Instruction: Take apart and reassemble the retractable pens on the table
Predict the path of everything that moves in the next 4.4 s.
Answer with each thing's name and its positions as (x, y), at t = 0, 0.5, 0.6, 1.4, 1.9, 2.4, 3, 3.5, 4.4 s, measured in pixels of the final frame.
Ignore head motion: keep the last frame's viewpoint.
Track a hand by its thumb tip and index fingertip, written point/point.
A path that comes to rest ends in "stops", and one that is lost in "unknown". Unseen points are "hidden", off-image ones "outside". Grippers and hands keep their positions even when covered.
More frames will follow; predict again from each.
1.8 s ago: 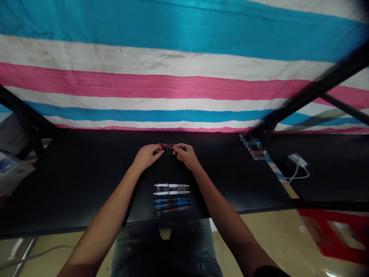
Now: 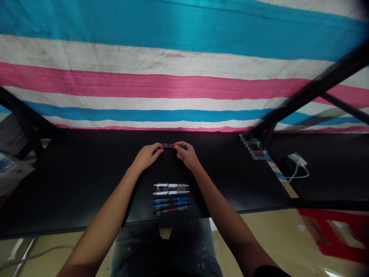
right hand: (175, 146)/(175, 146) (176, 146)/(173, 146) (175, 146)/(173, 146) (174, 147)/(172, 146) (178, 145)/(174, 143) (184, 140)/(176, 141) (179, 142)/(178, 142) (178, 145)/(179, 142) (179, 146)/(180, 144)

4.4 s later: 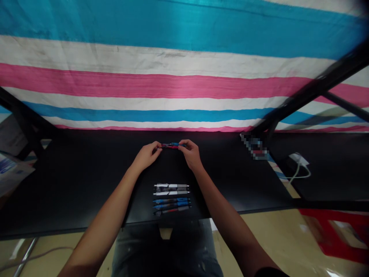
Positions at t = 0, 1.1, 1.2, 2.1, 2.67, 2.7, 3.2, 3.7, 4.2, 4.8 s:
left hand: (161, 149)/(162, 149) (163, 151)/(163, 154) (164, 152)/(162, 155) (162, 151)/(161, 152) (161, 148)/(163, 147) (160, 147)/(163, 146) (158, 144)/(159, 144) (159, 146)/(160, 147) (158, 143)/(158, 144) (153, 141)/(154, 138)
right hand: (179, 146)/(180, 144) (174, 149)/(174, 147) (172, 151)/(172, 148) (174, 147)/(175, 146) (174, 148)/(175, 147) (173, 149)/(174, 147) (173, 149)/(174, 147) (174, 148)/(175, 154) (172, 149)/(173, 152) (176, 147)/(175, 146)

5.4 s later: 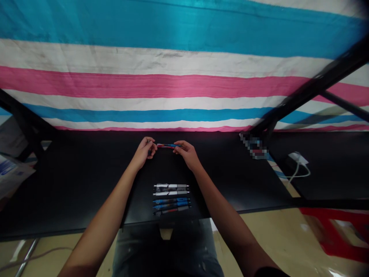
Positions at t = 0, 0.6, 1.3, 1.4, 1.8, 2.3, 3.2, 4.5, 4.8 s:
left hand: (154, 142)/(153, 141) (154, 142)/(158, 145) (157, 144)/(159, 146) (157, 144)/(160, 146) (156, 144)/(160, 142) (155, 144)/(159, 140) (156, 144)/(159, 141) (159, 147)/(163, 145) (160, 150)/(163, 147)

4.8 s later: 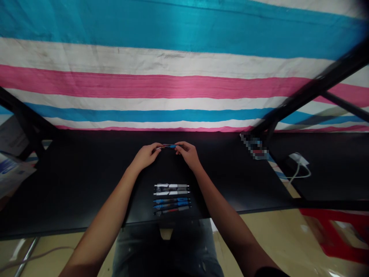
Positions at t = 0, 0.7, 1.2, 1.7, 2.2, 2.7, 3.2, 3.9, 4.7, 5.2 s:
blue retractable pen: (168, 146) (167, 151) (168, 151) (167, 152) (168, 151) (169, 153) (171, 153) (158, 148) stops
left hand: (161, 150)/(164, 147) (164, 154)/(165, 154) (164, 155)/(165, 154) (164, 154)/(165, 154) (164, 155)/(165, 154) (166, 156)/(167, 155) (166, 155)/(169, 152) (140, 135)/(153, 147) (141, 136)/(147, 145) (145, 137)/(149, 144)
right hand: (176, 147)/(175, 145) (173, 148)/(174, 151) (175, 148)/(176, 154) (175, 148)/(176, 154) (174, 150)/(174, 151) (173, 152)/(175, 154) (176, 147)/(183, 158) (168, 149)/(171, 158) (168, 152)/(170, 155) (168, 153)/(167, 152)

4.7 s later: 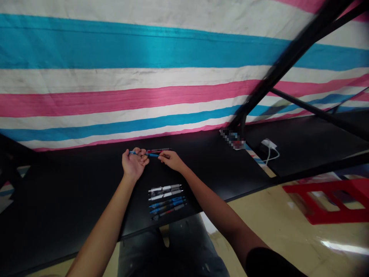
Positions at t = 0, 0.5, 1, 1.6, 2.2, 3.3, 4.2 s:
left hand: (130, 146)/(136, 153) (133, 147)/(138, 153) stops

